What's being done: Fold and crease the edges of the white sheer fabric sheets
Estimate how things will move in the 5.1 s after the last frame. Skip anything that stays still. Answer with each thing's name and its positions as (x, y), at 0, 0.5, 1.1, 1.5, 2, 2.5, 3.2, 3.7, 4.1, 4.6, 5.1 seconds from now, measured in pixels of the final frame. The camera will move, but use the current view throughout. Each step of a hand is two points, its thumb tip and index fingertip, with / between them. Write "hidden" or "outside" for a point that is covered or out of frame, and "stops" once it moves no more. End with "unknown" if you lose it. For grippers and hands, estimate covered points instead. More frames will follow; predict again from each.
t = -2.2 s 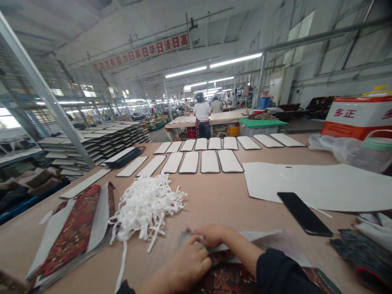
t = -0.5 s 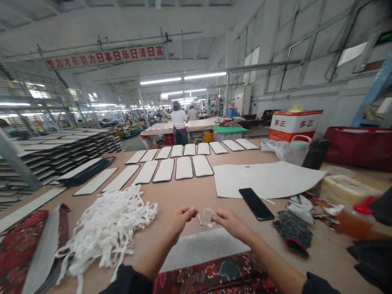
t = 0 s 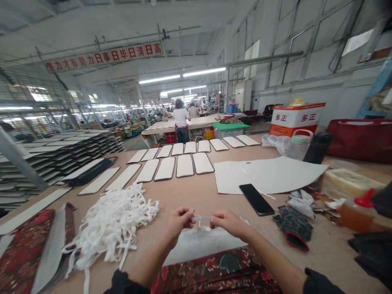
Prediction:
white tape strip: (202, 221) (198, 220) (198, 214) (195, 235) (195, 235) (199, 233) (203, 230) (205, 228) (207, 228) (206, 228) (202, 229)
left hand: (197, 212)/(195, 217) (182, 218)/(180, 212) (163, 221)/(162, 224) (160, 246)/(162, 248) (158, 245)/(160, 241) (163, 245)/(165, 248) (196, 242)/(199, 239) (202, 237)/(207, 233) (205, 238)/(212, 228) (205, 238)/(212, 229) (183, 244)/(189, 240)
right hand: (211, 222)/(211, 230) (204, 213)/(204, 223) (208, 211)/(210, 216) (208, 232)/(210, 236) (207, 231)/(209, 235) (208, 230)/(210, 234) (208, 230)/(211, 230) (241, 220)/(241, 223) (241, 218)/(241, 221) (242, 218)/(242, 219) (234, 232)/(228, 231)

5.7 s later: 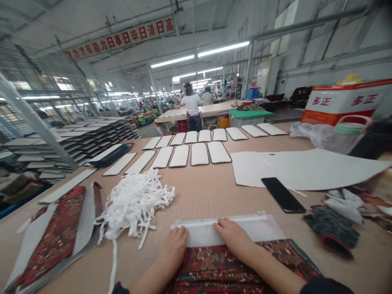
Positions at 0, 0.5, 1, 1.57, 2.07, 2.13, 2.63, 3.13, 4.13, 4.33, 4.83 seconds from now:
white tape strip: (217, 221) (218, 221) (220, 220) (220, 221) (221, 222) (221, 222) (221, 221) (222, 219) (222, 216) stops
floral fabric sheet with white sheer backing: (216, 234) (216, 234) (216, 234) (216, 234) (216, 234) (216, 234) (216, 234) (216, 234) (227, 222) stops
left hand: (181, 238)/(187, 231) (178, 231)/(180, 230) (188, 217)/(186, 216) (178, 225)/(179, 222) (178, 225)/(178, 222) (178, 225)/(178, 222) (187, 232)/(194, 228) (182, 230)/(190, 228) (258, 211)/(257, 212) (260, 212)/(261, 214) (259, 215)/(263, 211)
right hand: (223, 231)/(217, 230) (212, 233)/(205, 229) (211, 233)/(204, 229) (209, 232)/(200, 226) (203, 235)/(193, 227) (202, 235)/(193, 227) (203, 234)/(195, 228) (263, 225)/(255, 225) (267, 210)/(262, 200) (267, 209)/(263, 202) (265, 207)/(263, 208)

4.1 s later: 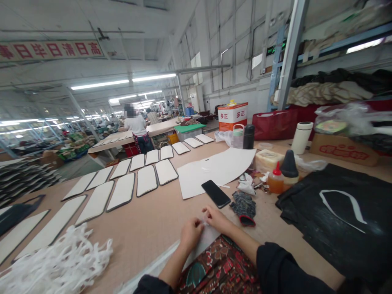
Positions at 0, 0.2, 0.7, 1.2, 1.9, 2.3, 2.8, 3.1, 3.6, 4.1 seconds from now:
white tape strip: (171, 252) (172, 252) (170, 251) (169, 252) (168, 254) (173, 251) (162, 263) stops
floral fabric sheet with white sheer backing: (175, 257) (175, 257) (173, 257) (172, 258) (172, 260) (179, 261) (164, 280) (170, 275) (170, 277) (173, 272)
left hand: (201, 226)/(202, 226) (203, 226)/(204, 227) (203, 229)/(205, 223) (203, 229)/(205, 223) (198, 233)/(200, 233) (171, 261)/(175, 258) outside outside outside outside
right hand: (208, 220)/(203, 213) (208, 219)/(204, 214) (207, 218)/(206, 219) (206, 217)/(204, 216) (205, 227)/(201, 232) (205, 235)/(201, 237) (188, 245)/(186, 252) outside outside outside

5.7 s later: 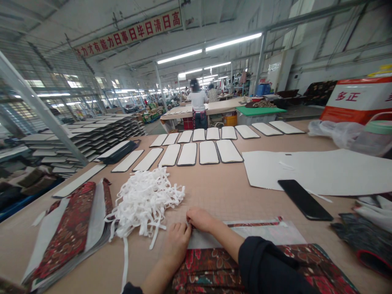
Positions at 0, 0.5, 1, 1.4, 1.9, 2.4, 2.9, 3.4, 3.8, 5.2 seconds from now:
floral fabric sheet with white sheer backing: (239, 234) (239, 236) (242, 237) (231, 241) (244, 242) (249, 240) (251, 240) (253, 244) (259, 245) (250, 243)
left hand: (186, 233)/(191, 227) (187, 232)/(191, 228) (188, 233)/(194, 228) (190, 226)/(194, 224) (209, 293)/outside (234, 233)/(235, 228) (239, 231)/(237, 232) (241, 235)/(240, 236) (242, 243)/(242, 242) (209, 245)/(208, 246)
right hand: (191, 221)/(188, 224) (198, 221)/(194, 224) (215, 232)/(215, 234) (226, 227)/(223, 226) (265, 244)/(258, 244) (250, 228)/(246, 226) (251, 231)/(248, 231) (250, 234)/(244, 232) (247, 233)/(241, 226) (215, 236)/(205, 239)

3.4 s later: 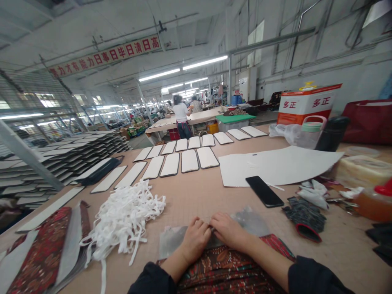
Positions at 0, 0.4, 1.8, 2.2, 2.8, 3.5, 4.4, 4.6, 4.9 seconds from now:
white tape strip: hidden hidden hidden hidden hidden (226, 185) (196, 216) (197, 220) (194, 226)
floral fabric sheet with white sheer backing: (213, 236) (216, 235) (215, 235) (199, 241) (215, 264) stops
left hand: (210, 233)/(210, 234) (210, 239)/(211, 239) (184, 248)/(184, 250) (169, 243)/(168, 244) (156, 223)/(159, 219) (151, 217)/(156, 207) (182, 216)/(185, 218) (180, 219)/(181, 223) (177, 227)/(177, 225)
right hand: (217, 230)/(214, 229) (214, 229)/(211, 224) (188, 239)/(181, 244) (182, 242)/(180, 240) (174, 209)/(172, 212) (217, 175)/(221, 171) (208, 216)/(208, 217) (209, 217)/(211, 225) (205, 220)/(206, 227)

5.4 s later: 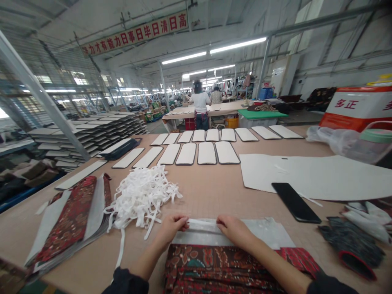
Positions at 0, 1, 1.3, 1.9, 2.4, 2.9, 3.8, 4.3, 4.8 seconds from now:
white tape strip: (208, 225) (205, 222) (205, 221) (210, 221) (222, 220) (227, 220) (224, 219) (223, 218) (224, 222)
left hand: (188, 220)/(188, 221) (180, 223)/(182, 219) (181, 222)/(183, 220) (192, 233)/(202, 221) (200, 228)/(204, 224) (210, 227)/(223, 222) (236, 228)/(241, 223) (236, 228)/(241, 223) (206, 231)/(209, 228)
right hand: (220, 224)/(218, 227) (216, 222)/(214, 223) (216, 220)/(215, 222) (217, 220)/(215, 221) (245, 221)/(242, 221) (262, 220)/(259, 221) (277, 219)/(271, 217) (277, 217)/(271, 217) (270, 233)/(260, 231)

